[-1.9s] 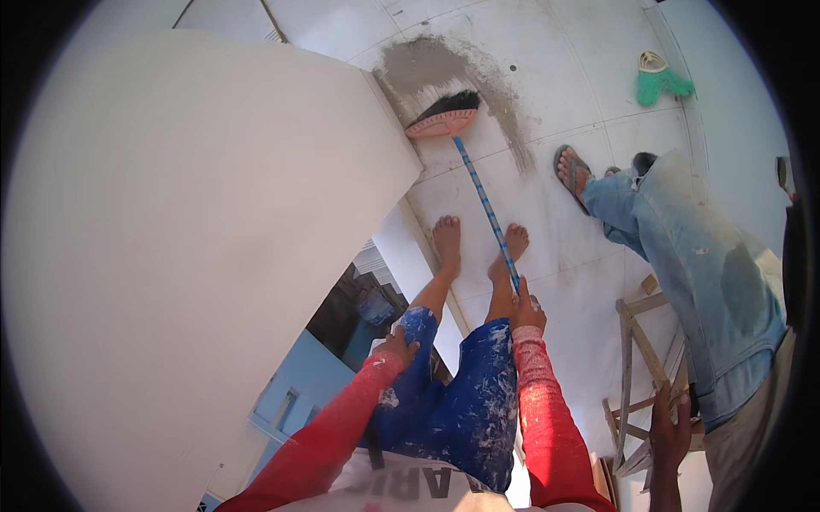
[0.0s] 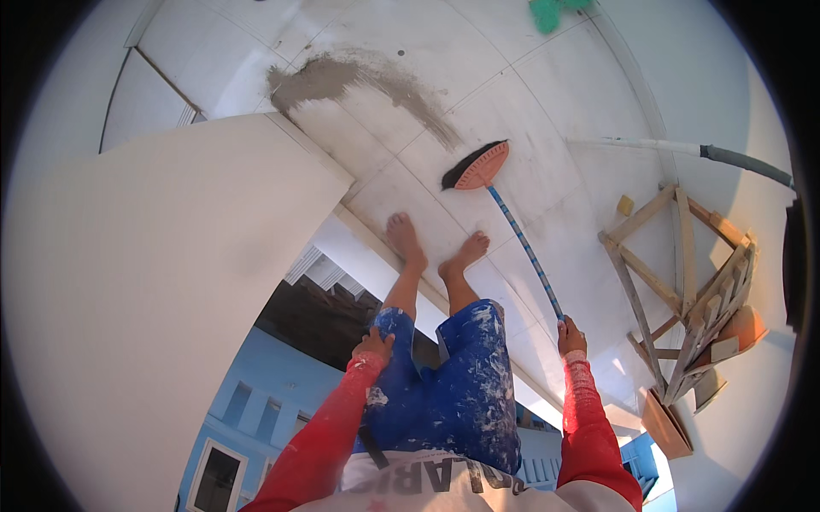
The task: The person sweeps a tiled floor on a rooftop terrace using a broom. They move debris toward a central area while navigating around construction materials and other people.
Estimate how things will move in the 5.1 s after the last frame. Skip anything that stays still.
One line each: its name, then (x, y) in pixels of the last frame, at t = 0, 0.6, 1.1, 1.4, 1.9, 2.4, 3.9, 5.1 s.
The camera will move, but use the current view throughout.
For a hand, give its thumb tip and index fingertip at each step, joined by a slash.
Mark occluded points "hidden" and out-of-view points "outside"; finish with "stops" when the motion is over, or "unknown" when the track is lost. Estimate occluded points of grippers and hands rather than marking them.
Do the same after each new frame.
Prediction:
pink broom with blue striped handle: (515, 228) (580, 329) (585, 291) (540, 223) (635, 298) (622, 332) (595, 320) (546, 351)
left hand: (393, 334)/(373, 327) (319, 326)/(315, 326) (334, 284)/(330, 285) (339, 265)/(335, 262) (405, 213)/(393, 203) unknown
right hand: (559, 319)/(563, 313) (589, 407)/(591, 403) (589, 318)/(583, 321) (566, 302)/(563, 292) (632, 322)/(623, 324) (569, 432)/(566, 427) (560, 376)/(550, 374) (493, 420)/(482, 414)

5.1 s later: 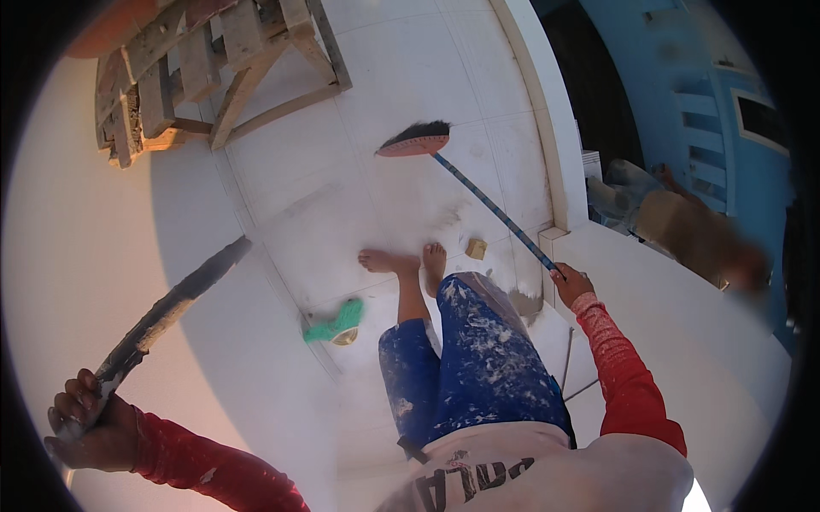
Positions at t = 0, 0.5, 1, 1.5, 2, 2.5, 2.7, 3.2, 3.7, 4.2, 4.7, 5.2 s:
pink broom with blue striped handle: (482, 197) (496, 244) (521, 156) (545, 240) (499, 243) (491, 282) (457, 228) (478, 278) (467, 275) (478, 235) (516, 285) (521, 324)
long white pole with gray wrapping: (135, 346) (157, 283) (163, 248) (281, 148) stops
green broom head: (338, 325) (338, 325) (338, 325) (338, 325) (338, 325) (338, 325) (338, 325) (332, 289) (341, 303) (327, 276) stops
right hand: (554, 273)/(555, 267) (531, 313)/(535, 307) (535, 220)/(534, 219) (551, 322)/(551, 316) (526, 325)/(528, 315) (534, 344)/(536, 331) (510, 293)/(513, 280) (528, 350)/(532, 339) (514, 332)/(515, 320) (500, 296)/(503, 286) (531, 350)/(533, 340) (529, 371)/(529, 366)

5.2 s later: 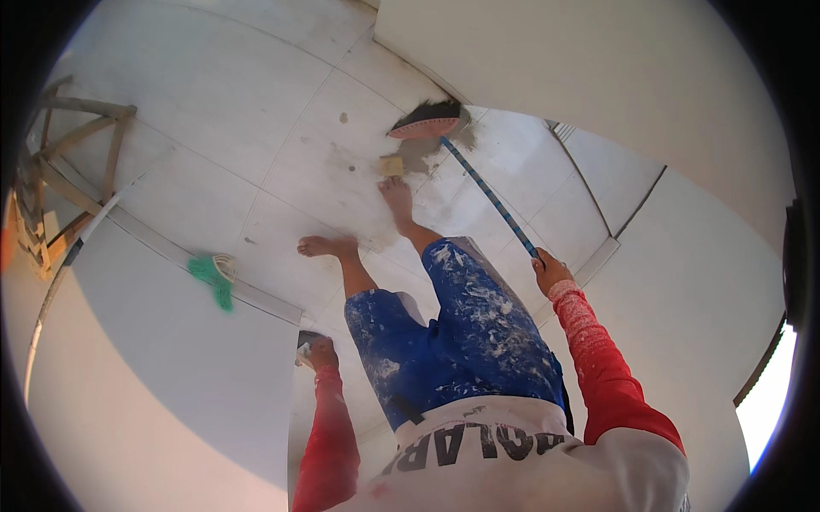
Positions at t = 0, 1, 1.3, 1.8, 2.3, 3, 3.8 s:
pink broom with blue striped handle: (482, 184) (394, 169) (332, 166) (327, 234) (439, 211) (455, 191) (447, 212)
left hand: (334, 340)/(327, 338) (442, 362)/(443, 364) (437, 368)/(442, 371) (479, 355)/(480, 355) (459, 363)/(463, 362) (453, 374)/(456, 374) (475, 373)/(479, 372)
right hand: (534, 258)/(537, 247) (484, 213)/(480, 192) (384, 173)/(380, 157) (390, 234)/(378, 221) (528, 225)/(517, 207) (541, 214)/(531, 196) (518, 210)/(520, 200)

